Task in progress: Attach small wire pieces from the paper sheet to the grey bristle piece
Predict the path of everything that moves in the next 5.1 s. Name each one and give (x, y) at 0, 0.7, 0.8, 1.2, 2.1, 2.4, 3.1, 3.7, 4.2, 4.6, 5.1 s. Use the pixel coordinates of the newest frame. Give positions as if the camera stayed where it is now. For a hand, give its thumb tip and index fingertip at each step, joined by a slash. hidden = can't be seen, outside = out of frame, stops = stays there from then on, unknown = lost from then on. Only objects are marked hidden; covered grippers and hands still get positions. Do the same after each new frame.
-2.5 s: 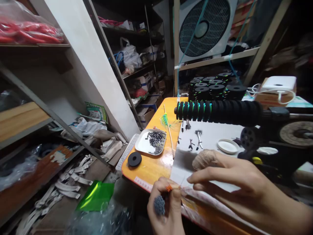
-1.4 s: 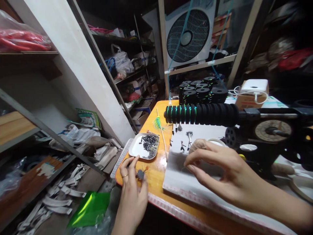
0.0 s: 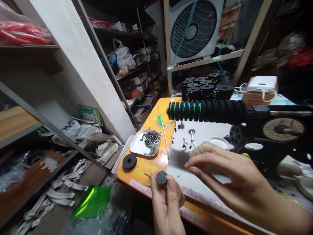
grey bristle piece: (161, 178) (164, 186) (167, 176) (173, 148) (187, 89) (197, 91) (159, 110) (153, 146) (149, 143) (149, 163) (152, 186)
left hand: (170, 178)/(167, 184) (167, 185)/(163, 186) unknown
right hand: (193, 166)/(187, 171) (193, 176)/(184, 179) (196, 185)/(181, 183) (191, 207)/(192, 211) (196, 168)/(185, 178) (195, 173)/(189, 183) (193, 173)/(189, 186) (191, 172)/(187, 178) (186, 166)/(185, 174) (189, 169)/(184, 177) (188, 184)/(192, 195)

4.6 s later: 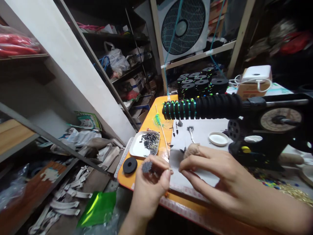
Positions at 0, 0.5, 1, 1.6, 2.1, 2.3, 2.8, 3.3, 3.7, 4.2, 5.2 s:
grey bristle piece: (147, 167) (152, 191) (148, 204) (150, 205) (147, 214) (150, 199) (162, 209) (142, 210) (163, 172) (171, 175) (157, 187)
left hand: (170, 167)/(165, 171) (172, 186)/(170, 195) (172, 189)/(171, 199) (175, 190)/(172, 198) (169, 194)/(171, 199) (171, 186)/(172, 190) (182, 187)/(183, 193) (166, 178)/(160, 173) (171, 177)/(178, 178) (177, 178)/(174, 172) (160, 186)/(168, 193)
right hand: (188, 170)/(184, 179) (188, 186)/(193, 197) (187, 191)/(196, 206) (184, 190)/(185, 200) (190, 192)/(188, 205) (199, 193)/(188, 193) (203, 127)/(190, 126) (186, 192)/(182, 199) (181, 168)/(185, 178) (181, 173)/(179, 180) (178, 177)/(180, 187)

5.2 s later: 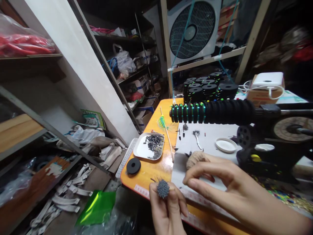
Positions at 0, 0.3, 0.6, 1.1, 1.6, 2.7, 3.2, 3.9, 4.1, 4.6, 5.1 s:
grey bristle piece: (163, 189) (150, 194) (132, 200) (165, 197) (157, 199) (155, 201) (158, 201) (132, 197) (150, 175) (134, 174) (173, 187)
orange-tipped bunch of thin wires: (156, 180) (156, 180) (158, 181) (161, 183) (172, 191) (171, 199) (175, 200) (142, 182) (144, 180) (149, 175) (149, 175)
right hand: (186, 181)/(187, 191) (187, 185)/(184, 194) (192, 188)/(191, 198) (197, 180)/(196, 189) (191, 186)/(188, 196) (191, 181)/(188, 192) (187, 188)/(187, 198) (194, 175)/(189, 181) (192, 177)/(191, 183) (193, 176)/(189, 183) (187, 183)/(182, 190)

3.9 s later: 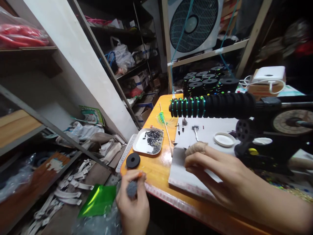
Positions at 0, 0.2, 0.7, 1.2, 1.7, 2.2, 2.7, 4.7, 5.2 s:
grey bristle piece: (132, 189) (150, 169) (134, 168) (172, 180) (168, 181) (156, 183) (158, 189) (134, 225) hidden
orange-tipped bunch of thin wires: (141, 176) (143, 173) (148, 168) stops
left hand: (144, 175)/(144, 178) (148, 169)/(151, 171) (139, 168)/(140, 157) (180, 182)/(187, 183) (176, 183)/(174, 179) (165, 186)/(173, 189) (164, 189)/(172, 190) (151, 216)/(156, 216) unknown
right hand: (192, 168)/(187, 173) (191, 170)/(189, 175) (192, 169)/(187, 175) (185, 175)/(180, 181) (190, 176)/(186, 186) (188, 171)/(188, 181) (188, 173)/(188, 184) (198, 175)/(190, 179) (195, 187)/(191, 197)

